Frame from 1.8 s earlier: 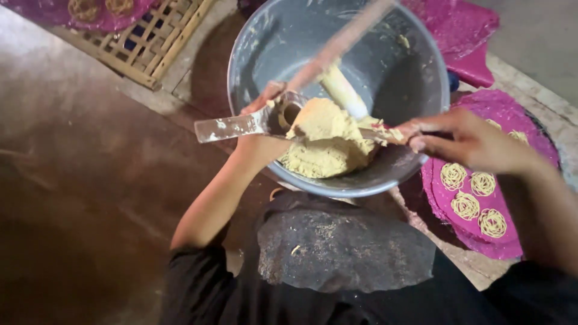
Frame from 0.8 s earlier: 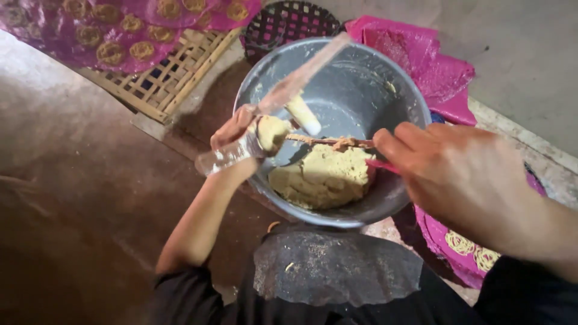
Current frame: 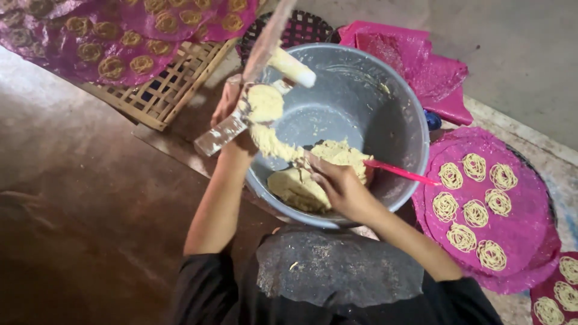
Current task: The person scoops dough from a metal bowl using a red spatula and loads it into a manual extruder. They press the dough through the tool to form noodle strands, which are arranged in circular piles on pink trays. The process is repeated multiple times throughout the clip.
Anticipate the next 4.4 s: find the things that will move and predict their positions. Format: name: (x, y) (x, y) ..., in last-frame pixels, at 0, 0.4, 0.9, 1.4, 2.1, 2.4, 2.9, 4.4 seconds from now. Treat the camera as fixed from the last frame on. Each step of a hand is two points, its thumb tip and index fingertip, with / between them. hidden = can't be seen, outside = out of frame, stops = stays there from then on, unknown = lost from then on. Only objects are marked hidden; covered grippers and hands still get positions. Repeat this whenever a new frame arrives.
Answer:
wooden extruder base with dough barrel: (257, 108) (276, 101) (215, 84) (420, 229) (564, 289) (538, 272) (532, 231) (552, 220)
wooden extruder handle with white plunger: (268, 43) (291, 36) (210, 16) outside outside outside (564, 231) outside
small brown dough spatula: (298, 160) (311, 130) (312, 139) (300, 188) stops
left hand: (277, 112)/(262, 87) (284, 101)/(278, 71) (239, 86)/(239, 73) (426, 260)/(441, 245) outside outside (506, 160)/(523, 173) (499, 237)/(497, 219)
right hand: (321, 170)/(314, 151) (321, 147)/(319, 128) (324, 162)/(316, 146) outside outside/(569, 288) outside/(571, 319) outside/(562, 287) outside/(573, 272)

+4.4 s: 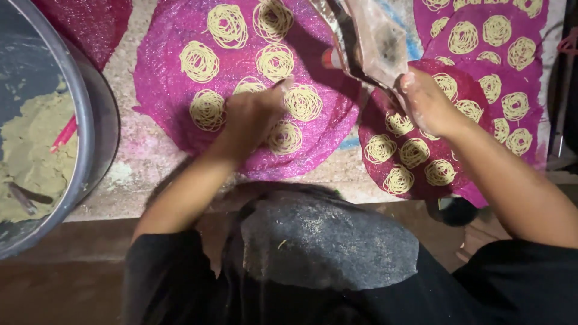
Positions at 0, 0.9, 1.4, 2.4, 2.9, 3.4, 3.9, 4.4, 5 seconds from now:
wooden extruder base with dough barrel: (346, 50) (325, 41) (330, 27) (324, 9) outside outside outside outside outside
wooden extruder handle with white plunger: (381, 41) (349, 22) (353, 4) outside outside outside outside outside outside
left hand: (296, 105)/(294, 80) outside unknown
right hand: (410, 77)/(387, 97) (376, 36)/(383, 58) (386, 23)/(391, 41) outside/(381, 26) outside/(372, 7) outside outside outside (329, 72)/(339, 68)

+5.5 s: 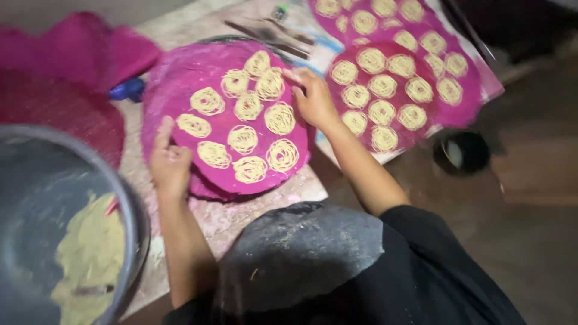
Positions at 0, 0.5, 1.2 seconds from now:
round pink sheet with noodle nests: (240, 122) (370, 112) (386, 113)
left hand: (191, 146)/(170, 115) (324, 81)/(337, 41) (348, 121)/(343, 106)
right hand: (292, 83)/(281, 64) (437, 90)/(442, 65) (522, 179)/(521, 172)

